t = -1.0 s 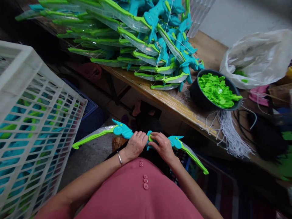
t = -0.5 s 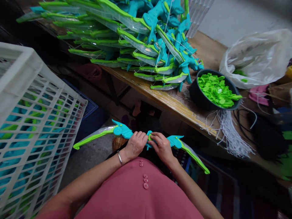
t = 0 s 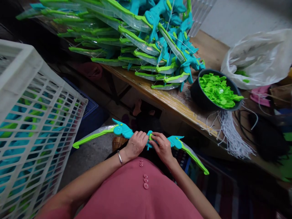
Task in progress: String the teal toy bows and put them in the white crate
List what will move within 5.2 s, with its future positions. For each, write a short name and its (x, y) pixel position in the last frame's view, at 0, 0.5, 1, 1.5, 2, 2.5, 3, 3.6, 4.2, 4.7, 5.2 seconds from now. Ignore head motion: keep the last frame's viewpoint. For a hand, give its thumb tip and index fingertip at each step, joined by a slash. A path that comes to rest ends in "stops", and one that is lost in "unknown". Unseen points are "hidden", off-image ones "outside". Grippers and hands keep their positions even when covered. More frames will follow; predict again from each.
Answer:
teal and green toy bow: (149, 138) (149, 139) (150, 138) (150, 136) (149, 137) (148, 137) (147, 137) (139, 139) (143, 144) (146, 143) (142, 152)
white bow string: hidden hidden hidden hidden hidden hidden hidden (219, 122) (204, 124) (141, 158) (137, 163)
left hand: (146, 138)/(146, 140) (146, 139)/(147, 138) (147, 140)/(150, 135) (148, 140)/(150, 136) (144, 140)/(147, 138) (142, 140)/(148, 134) (140, 140)/(147, 134) (137, 143)/(135, 143) (139, 148)/(142, 149) (145, 145)/(143, 150) (141, 154)/(140, 157)
right hand: (151, 140)/(150, 138) (151, 141)/(149, 138) (147, 150)/(149, 136) (156, 142)/(152, 139) (150, 140)/(152, 142) (148, 144)/(150, 139) (147, 141)/(147, 137) (218, 124)/(216, 125) (188, 134)/(187, 137) (142, 153)/(137, 157) (153, 133)/(147, 133)

